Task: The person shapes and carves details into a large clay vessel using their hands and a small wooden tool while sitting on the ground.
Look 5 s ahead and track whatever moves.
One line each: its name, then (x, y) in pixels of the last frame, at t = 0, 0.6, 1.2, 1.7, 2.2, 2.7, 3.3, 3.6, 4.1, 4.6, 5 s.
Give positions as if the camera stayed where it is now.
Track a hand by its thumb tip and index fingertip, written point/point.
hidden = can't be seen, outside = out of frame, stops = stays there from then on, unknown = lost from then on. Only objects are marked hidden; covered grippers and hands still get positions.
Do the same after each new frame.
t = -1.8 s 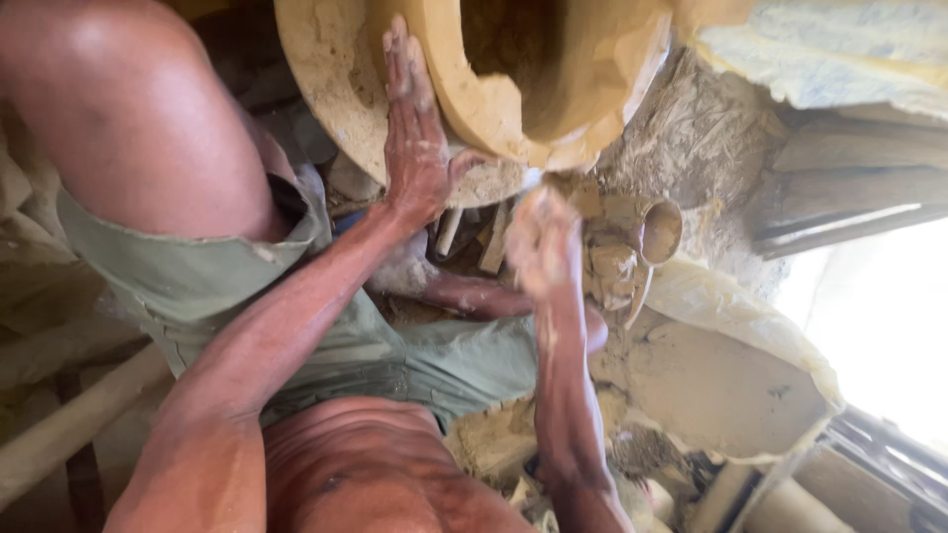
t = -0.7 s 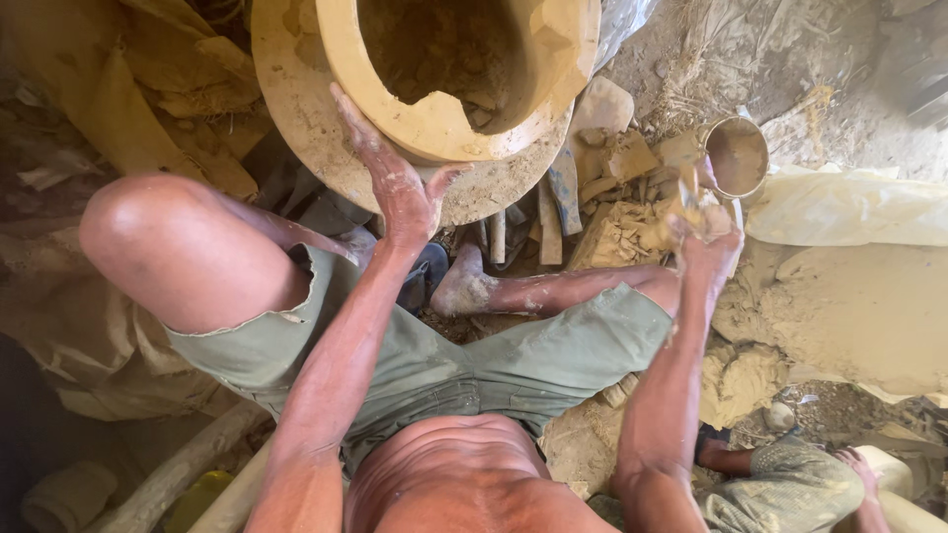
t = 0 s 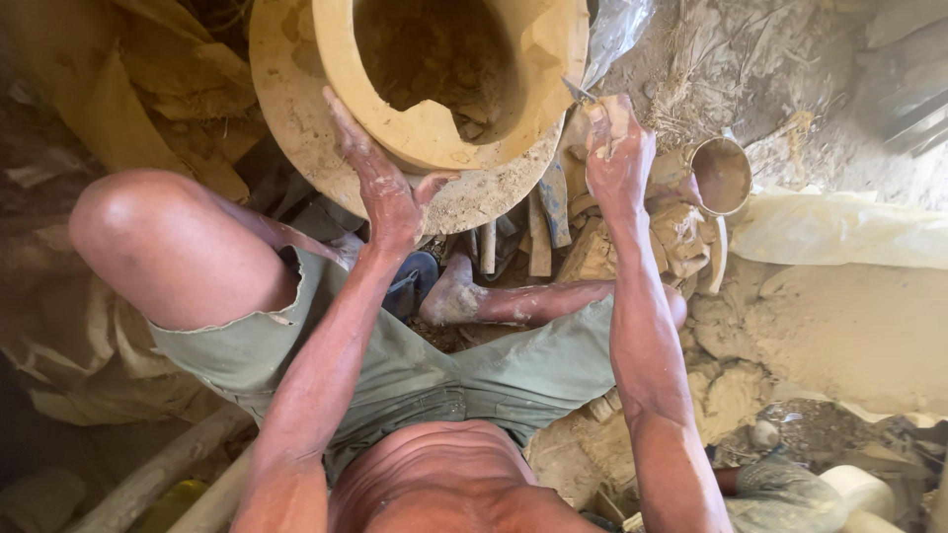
large clay vessel with notched rim: (444, 62) (443, 78) (447, 80) (423, 79) (412, 73) (430, 54) (453, 67) (453, 67) (446, 62) (439, 72) (432, 57)
small wooden-handled carving knife: (590, 101) (596, 98) (569, 113) (507, 135) (448, 187) (575, 160) (577, 172) (627, 218) (573, 101) (534, 134) (534, 159)
left hand: (461, 175)/(335, 112) (459, 171)/(332, 112) (466, 170)/(349, 127) (465, 166)/(332, 128) (462, 159)/(331, 136) (441, 157)/(344, 105) (396, 151)/(284, 100) (430, 186)/(406, 54) (451, 198)/(434, 105) (481, 187)/(434, 83) (466, 163)/(404, 25)
right hand: (604, 119)/(625, 93) (597, 119)/(617, 86) (576, 128)/(574, 113) (517, 146)/(510, 165) (449, 193)/(448, 205) (561, 167)/(565, 182) (565, 187)/(586, 174) (618, 227)/(621, 210) (586, 98)/(588, 87) (546, 156)/(533, 135) (527, 166)/(520, 178)

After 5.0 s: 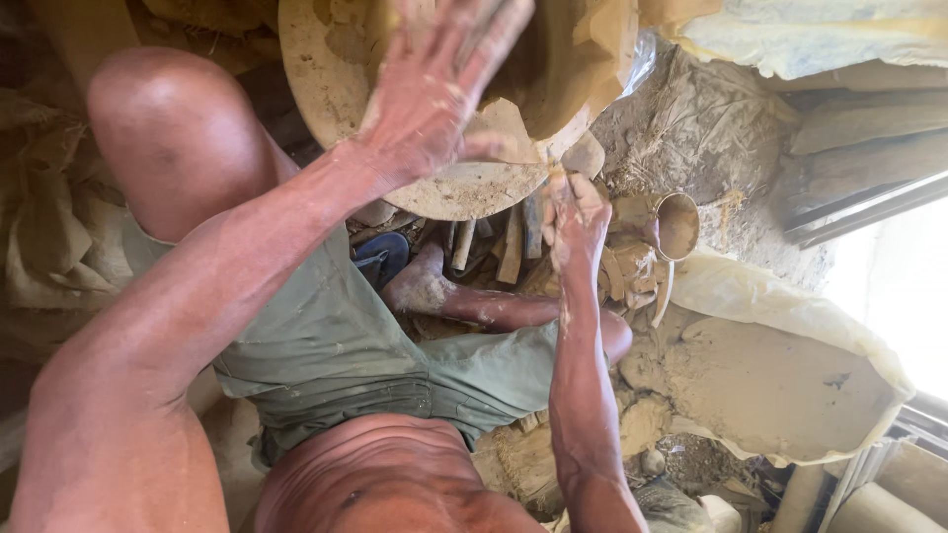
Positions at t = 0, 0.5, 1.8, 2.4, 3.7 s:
large clay vessel with notched rim: (511, 53) (491, 34) (500, 68) (499, 72) (508, 53)
small wooden-handled carving knife: (555, 178) (608, 107) (491, 275) (492, 265) (635, 170)
left hand: (504, 165)/(503, 14) (435, 57)/outside outside (431, 18)/outside (449, 11)/outside
right hand: (549, 183)/(536, 193) (610, 112)/(623, 102) (487, 280)/(485, 264) (510, 277)/(493, 253) (634, 200)/(619, 165)

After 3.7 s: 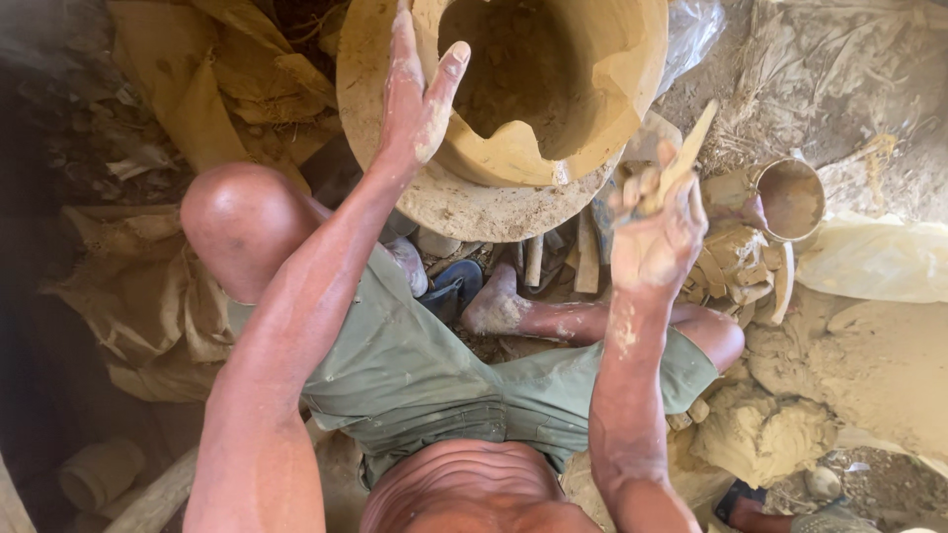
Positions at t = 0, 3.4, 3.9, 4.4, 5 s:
large clay vessel with notched rim: (530, 71) hidden hidden (543, 88) (539, 88)
small wooden-handled carving knife: (684, 155) (518, 107) (518, 150) (569, 124) (645, 177)
right hand: (685, 189)/(668, 152) (518, 63)/(512, 131) (576, 95)/(557, 137) (605, 83)/(564, 129) (744, 170)/(680, 194)

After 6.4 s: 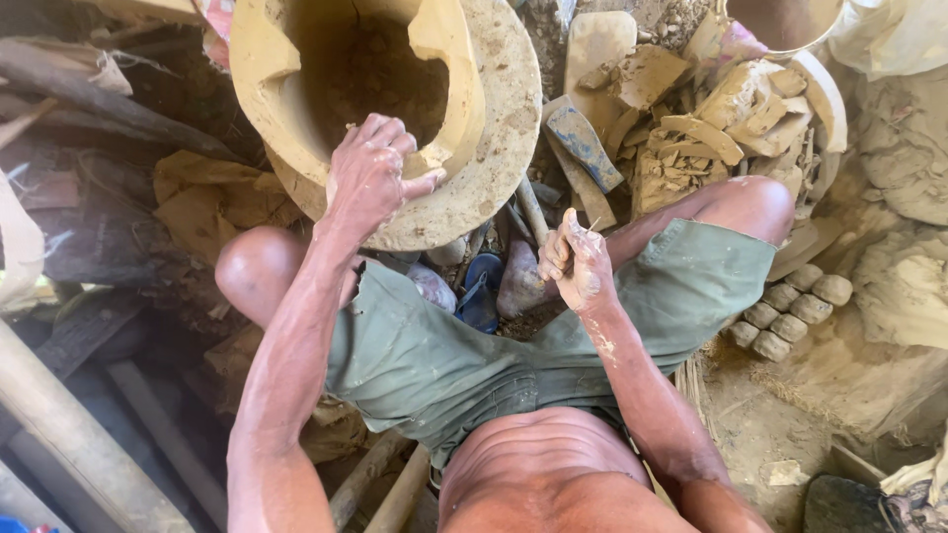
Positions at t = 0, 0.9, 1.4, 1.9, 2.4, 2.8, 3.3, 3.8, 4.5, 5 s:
large clay vessel with notched rim: (358, 77) (339, 105) (342, 114) (347, 125) (316, 127) (316, 127) (316, 127) (316, 127) (316, 127) (336, 100)
round potter's turntable: (397, 113) (378, 121) (374, 129) (372, 137) (338, 132) stops
small wooden-handled carving knife: (570, 246) (567, 264) (555, 272) (552, 267) (556, 244) (542, 244) (521, 256) (507, 251) (585, 154) (498, 49)
left hand: (437, 182)/(409, 151) (434, 170)/(399, 147) (438, 165)/(401, 147) (434, 178)/(387, 170) (484, 217)/(490, 202) (527, 268)/(523, 232) (502, 282)/(510, 261) (483, 276)/(481, 263) (553, 236)/(561, 220) (422, 159)/(394, 104)
right hand: (577, 212)/(571, 255) (585, 220)/(576, 259) (573, 226)/(566, 263) (567, 220)/(561, 257) (597, 204)/(574, 245) (593, 206)/(552, 217) (519, 264)/(509, 253) (523, 242)/(513, 233) (586, 162)/(586, 144) (517, 51)/(508, 45)

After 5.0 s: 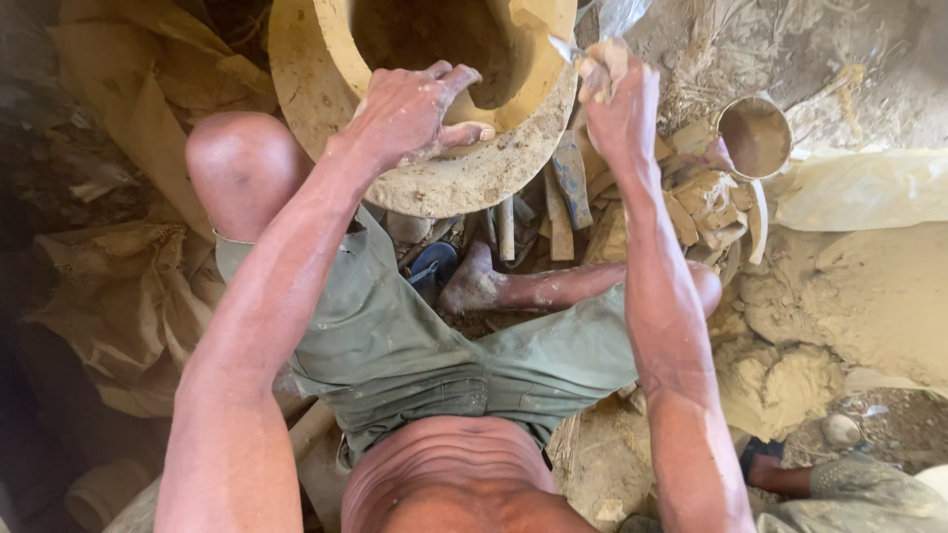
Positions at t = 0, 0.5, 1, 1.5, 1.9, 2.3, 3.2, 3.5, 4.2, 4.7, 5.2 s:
large clay vessel with notched rim: (441, 44) (428, 48) (434, 55) (428, 44) (435, 40) (439, 34) (441, 43) (446, 44) (446, 44) (432, 36) (443, 24)
small wooden-handled carving knife: (581, 62) (556, 78) (539, 106) (521, 134) (516, 142) (529, 139) (695, 238) (579, 169) (515, 128) (567, 52) (636, 185)
left hand: (482, 139)/(469, 71) (484, 142)/(462, 66) (492, 145)/(456, 73) (495, 138)/(468, 83) (495, 134)/(475, 88) (490, 146)/(477, 81) (540, 127)/(547, 119) (526, 240)/(518, 238) (413, 10)/outside (478, 93)/(438, 72) (526, 138)/(481, 46)
right hand: (598, 73)/(591, 62) (562, 76)/(573, 71) (535, 107)/(538, 105) (518, 123)/(510, 144) (512, 134)/(503, 150) (530, 129)/(515, 138) (700, 240)/(704, 235) (584, 160)/(574, 166) (513, 127)/(507, 145) (581, 56)/(589, 45) (646, 175)/(628, 187)

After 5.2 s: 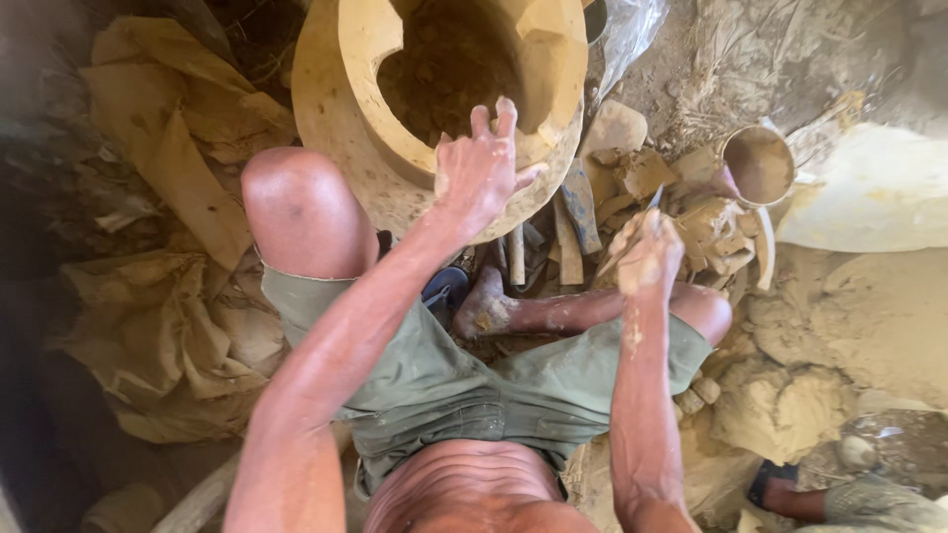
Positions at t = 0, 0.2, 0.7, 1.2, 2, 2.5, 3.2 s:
round potter's turntable: (437, 110) (437, 106) (436, 105) (437, 106) (444, 124) stops
small wooden-handled carving knife: (649, 216) (598, 253) (563, 264) (553, 265) (537, 273) stops
left hand: (543, 177)/(499, 95) (570, 152)/(514, 67) (409, 8)/outside (347, 13)/outside (333, 36)/(329, 30) (293, 28)/(324, 11) (297, 37)/(328, 24)
right hand: (658, 207)/(641, 218) (608, 245)/(596, 256) (574, 255)/(560, 262) (563, 257)/(550, 265) (543, 263)/(538, 270) stops

